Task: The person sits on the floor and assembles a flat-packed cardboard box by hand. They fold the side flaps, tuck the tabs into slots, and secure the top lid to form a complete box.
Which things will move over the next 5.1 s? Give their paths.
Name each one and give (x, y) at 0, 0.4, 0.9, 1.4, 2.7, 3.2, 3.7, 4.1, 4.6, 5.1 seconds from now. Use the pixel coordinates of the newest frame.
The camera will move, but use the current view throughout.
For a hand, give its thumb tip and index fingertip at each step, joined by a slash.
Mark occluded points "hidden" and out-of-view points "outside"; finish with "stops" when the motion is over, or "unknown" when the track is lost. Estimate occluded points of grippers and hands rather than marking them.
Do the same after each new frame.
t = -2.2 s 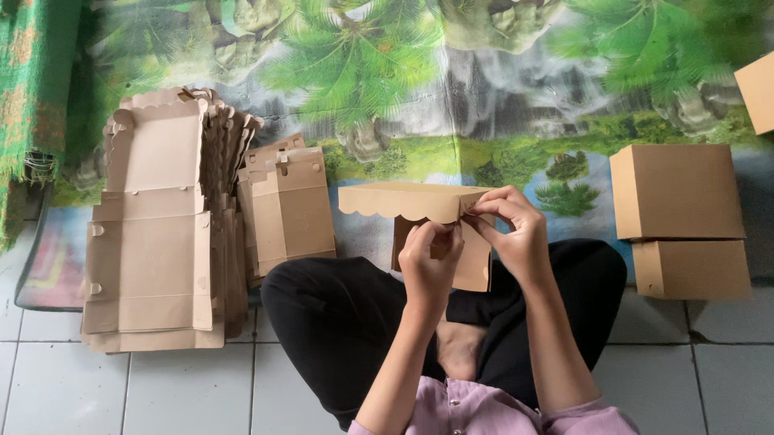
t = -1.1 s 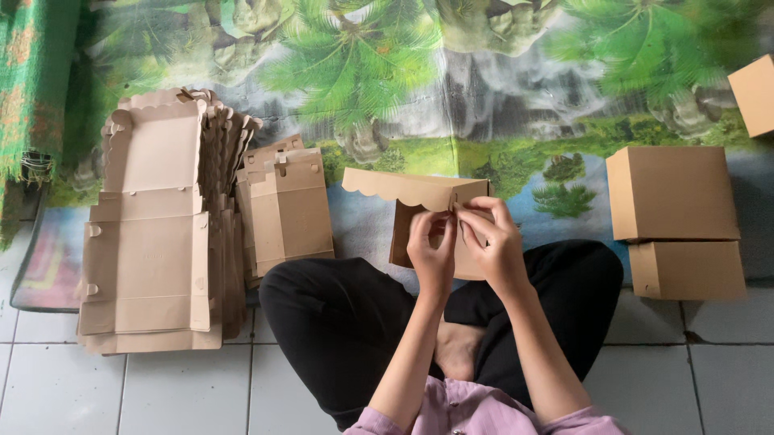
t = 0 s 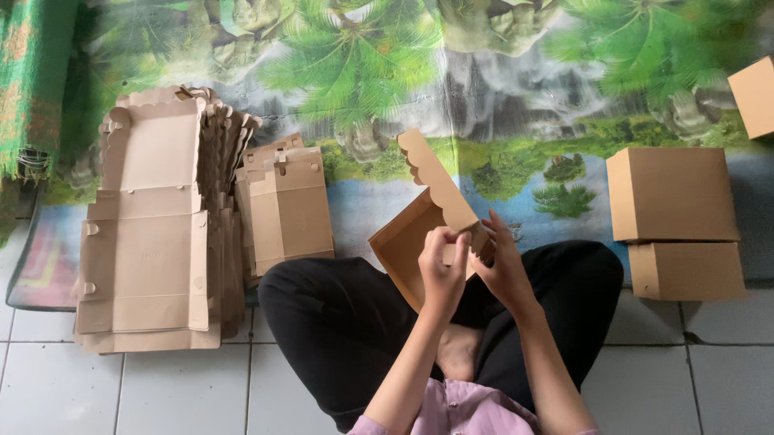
brown cardboard box with scalloped lid: (426, 236) (440, 237) (455, 234) (434, 239) (423, 224) (421, 213) (421, 213) (423, 212) (427, 208) (428, 205)
left hand: (465, 234)/(458, 246) (431, 250)/(446, 259) (411, 276)/(384, 259) (406, 284)/(385, 253) (426, 276)/(397, 266) (422, 262)/(397, 257) (433, 275)/(407, 266) (433, 266)/(410, 266) (440, 260)/(423, 258) (377, 248)/(366, 255)
right hand: (472, 257)/(492, 210) (501, 252)/(500, 252) (501, 253)/(521, 233) (501, 251)/(490, 234) (482, 256)/(470, 208) (507, 230)/(503, 207) (508, 228)/(502, 204) (509, 227)/(500, 205) (455, 255)/(470, 242) (452, 253)/(472, 235)

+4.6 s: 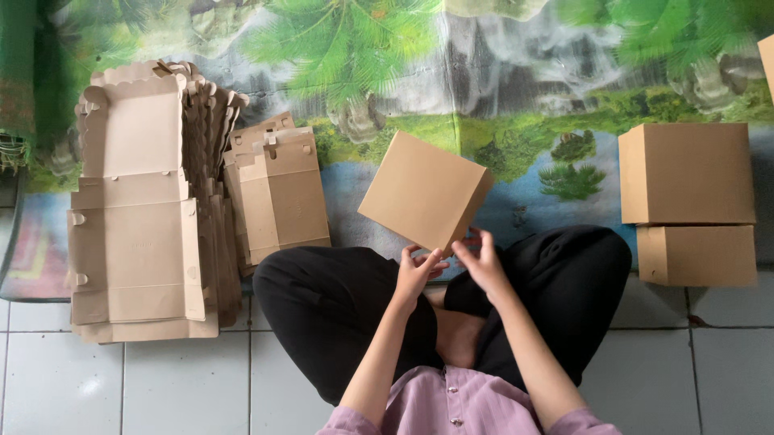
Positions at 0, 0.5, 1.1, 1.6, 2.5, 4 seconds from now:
left hand: (440, 249)/(422, 245) (374, 236)/(363, 242) (387, 223)/(380, 212) (390, 226)/(382, 215) (391, 229)/(385, 216) (376, 210)/(368, 196)
right hand: (456, 243)/(471, 228) (452, 241)/(474, 222) (472, 228)/(476, 223) (475, 228)/(478, 225) (478, 226)/(482, 220) (455, 164)/(460, 140)

